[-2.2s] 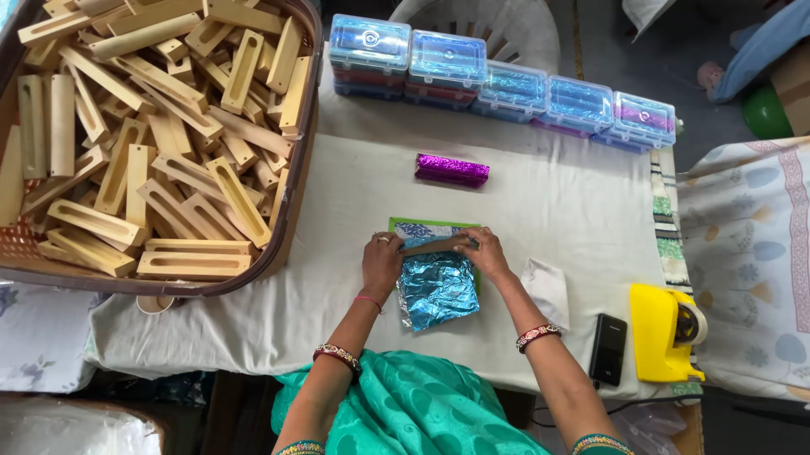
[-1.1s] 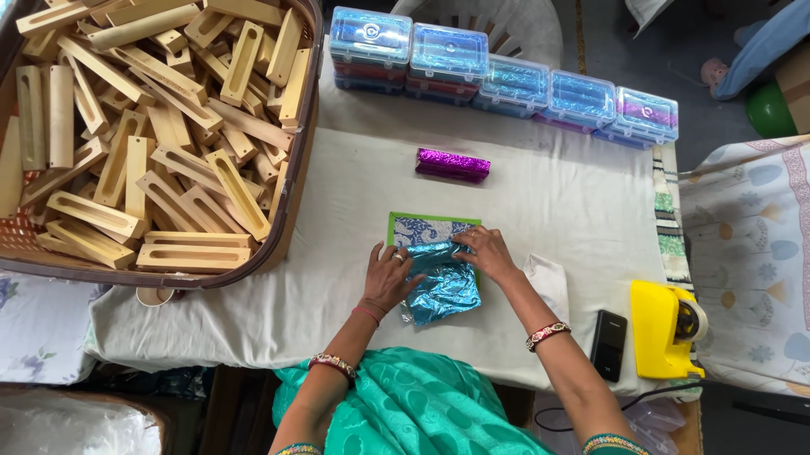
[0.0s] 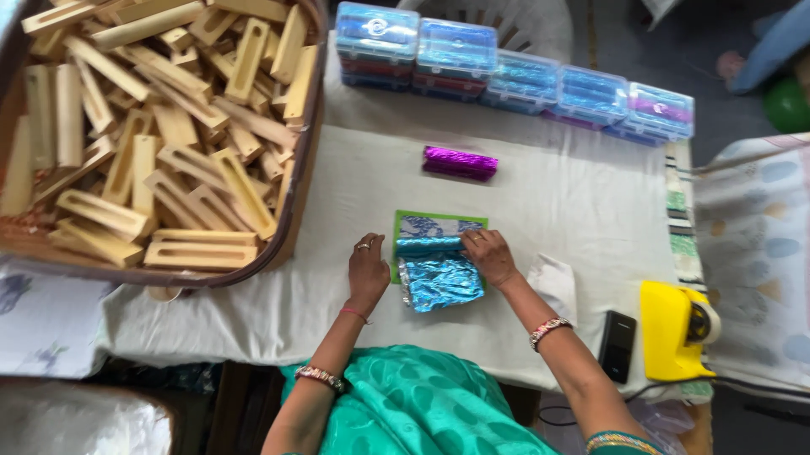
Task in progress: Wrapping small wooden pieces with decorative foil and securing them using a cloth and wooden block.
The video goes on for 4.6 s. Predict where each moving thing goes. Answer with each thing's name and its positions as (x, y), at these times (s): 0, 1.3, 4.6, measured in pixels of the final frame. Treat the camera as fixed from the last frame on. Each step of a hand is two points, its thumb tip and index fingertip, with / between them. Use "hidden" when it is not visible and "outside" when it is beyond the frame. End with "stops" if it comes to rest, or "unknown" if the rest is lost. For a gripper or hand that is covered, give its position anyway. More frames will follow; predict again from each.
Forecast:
left hand: (382, 262)/(382, 237) (81, 411)/(63, 401) (260, 403)/(259, 387)

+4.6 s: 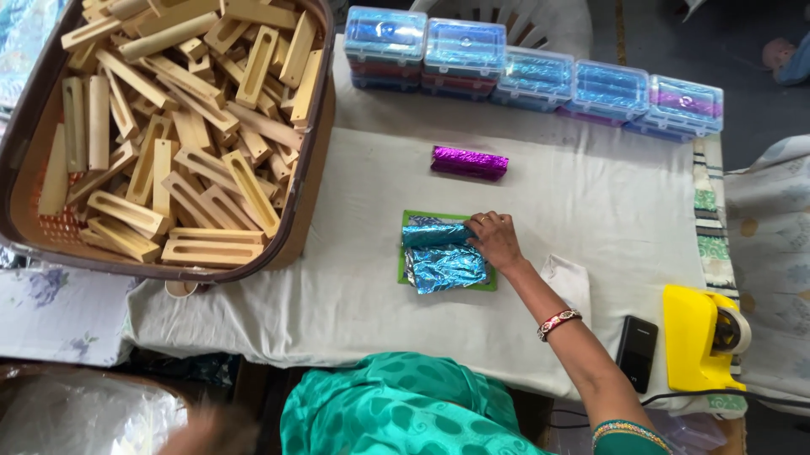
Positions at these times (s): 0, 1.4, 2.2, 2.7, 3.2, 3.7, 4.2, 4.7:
left hand: (268, 388)/(268, 374) (427, 249)/(425, 226) (425, 250)/(428, 233) (430, 251)/(433, 240) (425, 257)/(429, 240) (415, 246)/(415, 230) (405, 265)/(399, 226) (427, 254)/(430, 241)
right hand: (468, 242)/(466, 224) (475, 248)/(470, 231) (470, 252)/(468, 235) (470, 258)/(472, 239) (467, 259)/(470, 241) (467, 261)/(468, 244) (467, 263)/(467, 247) (475, 262)/(476, 238)

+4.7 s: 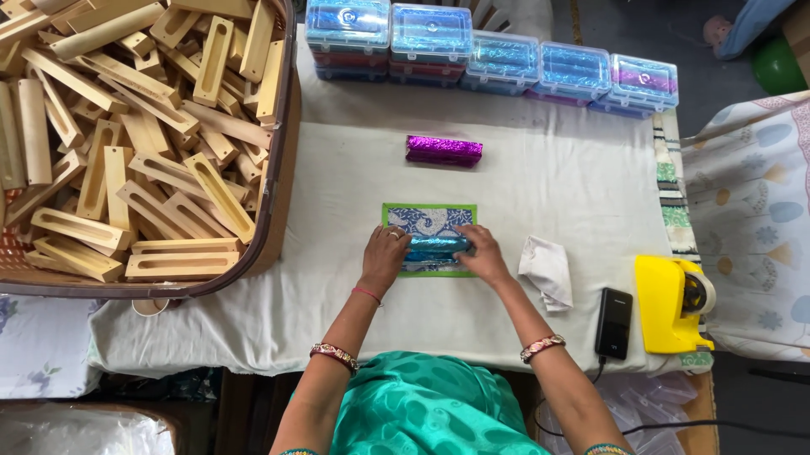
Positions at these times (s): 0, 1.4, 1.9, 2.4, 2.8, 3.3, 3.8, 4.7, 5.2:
left hand: (408, 249)/(410, 237) (407, 249)/(410, 237) (406, 247)/(409, 237) (406, 248)/(409, 236) (406, 249)/(409, 237) (407, 250)/(410, 238) (405, 255)/(410, 242) (398, 260)/(397, 243) (397, 264)/(394, 249)
right hand: (456, 255)/(456, 230) (457, 269)/(455, 261) (446, 266)/(445, 261) (442, 282)/(441, 266) (426, 288)/(428, 271) (408, 315)/(403, 292) (460, 257)/(460, 246) (448, 267)/(449, 248) (450, 254)/(447, 235)

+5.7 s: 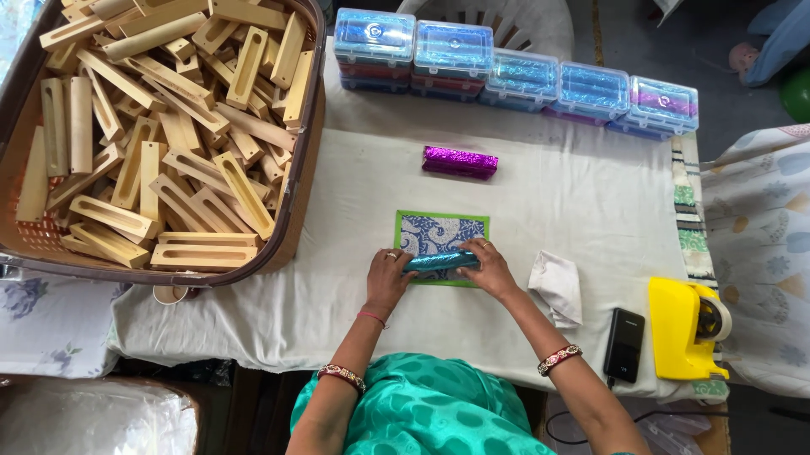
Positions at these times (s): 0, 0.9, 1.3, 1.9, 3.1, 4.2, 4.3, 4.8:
shiny blue foil wrapper: (440, 262) (446, 210) (450, 188) (451, 183) (460, 178) stops
left hand: (414, 274)/(412, 257) (391, 274)/(385, 259) (389, 275)/(383, 261) (390, 277)/(384, 261) (391, 275)/(385, 259) (346, 276)/(339, 262) (318, 266)/(315, 252) (177, 188)/(165, 186)
right hand: (459, 270)/(459, 246) (473, 229)/(473, 211) (475, 205)/(479, 186) (477, 201)/(485, 179) (489, 213)/(500, 197) (485, 254)/(489, 238) (489, 253)/(495, 238) (498, 255)/(507, 245)

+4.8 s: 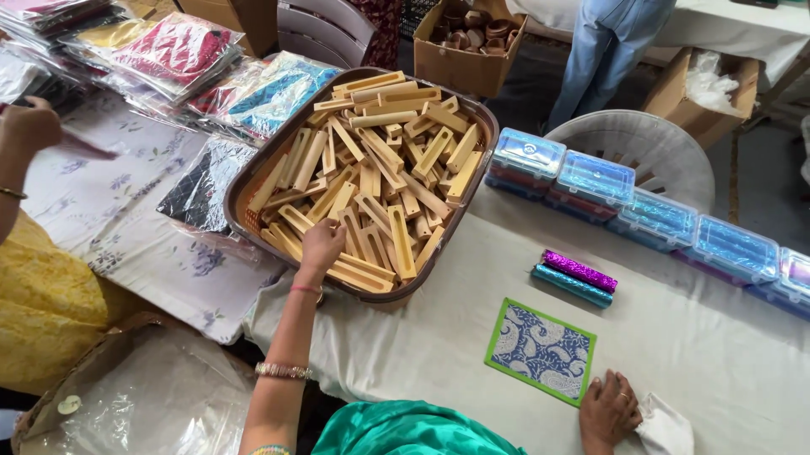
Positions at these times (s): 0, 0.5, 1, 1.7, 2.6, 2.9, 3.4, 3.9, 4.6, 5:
slotted wooden piece: (401, 241) (401, 241) (401, 241) (421, 202) (424, 168) (424, 195) (529, 343) (472, 314) (459, 297) (459, 297)
slotted wooden piece: (432, 153) (432, 153) (432, 153) (432, 153) (439, 155) (449, 165) (556, 347) (520, 321) (509, 316) (508, 320)
small white cloth: (666, 427) (666, 427) (666, 427) (666, 427) (666, 427) (666, 427) (666, 427) (666, 427) (666, 427) (681, 441)
left hand: (345, 225)/(336, 221) (359, 213)/(343, 195) (381, 232)/(373, 201) (423, 219)/(417, 193) (420, 184)/(415, 167) (425, 210)/(418, 185) (513, 345)/(528, 332) (486, 325)/(499, 305) (482, 341)/(476, 309) (477, 336)/(476, 316)
right hand: (596, 381)/(609, 374) (596, 382)/(608, 377) (598, 382)/(610, 377) (594, 383)/(607, 377) (596, 385)/(610, 376) (601, 392)/(616, 383) (604, 394)/(618, 385) (605, 393)/(620, 385) (599, 396)/(612, 384) (640, 439)/(674, 430)

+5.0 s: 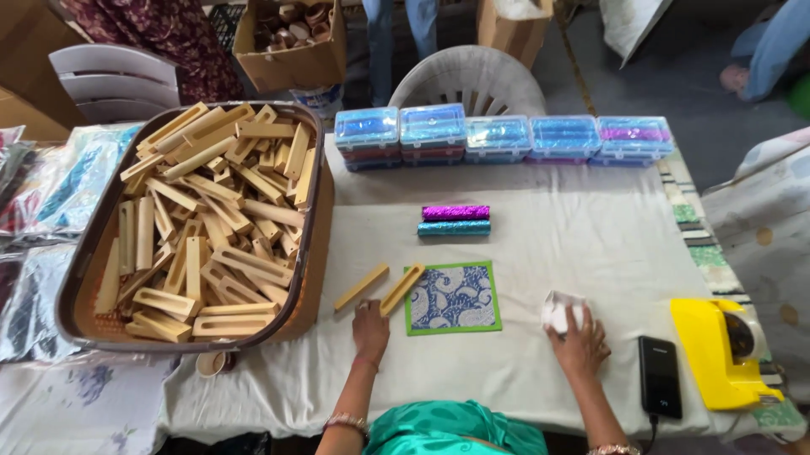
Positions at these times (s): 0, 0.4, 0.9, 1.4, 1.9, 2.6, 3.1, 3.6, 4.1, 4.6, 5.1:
slotted wooden piece: (402, 289) (440, 312) (443, 310) (441, 313) (441, 314) (441, 311) (432, 309) (434, 304) (430, 300) (432, 299) (429, 306)
small white cloth: (563, 313) (522, 292) (424, 312) (449, 307) (431, 310) (468, 291) (447, 288) (462, 277) (405, 313) (417, 304) (451, 283)
left hand: (386, 316)/(378, 300) (418, 335)/(412, 316) (417, 337)/(412, 320) (418, 336)/(413, 322) (418, 338)/(411, 323) (422, 329)/(415, 320) (422, 326)/(420, 314) (416, 321)/(420, 322) (397, 315)/(413, 318) (399, 314)/(414, 316) (405, 321)/(420, 331)
right hand: (546, 328)/(565, 306) (527, 307)/(523, 290) (431, 325)/(426, 316) (444, 316)/(454, 305) (450, 329)/(437, 315) (482, 307)/(472, 291) (454, 318)/(440, 297) (478, 296)/(464, 276) (428, 337)/(407, 320) (439, 326)/(419, 307) (463, 305)/(450, 283)

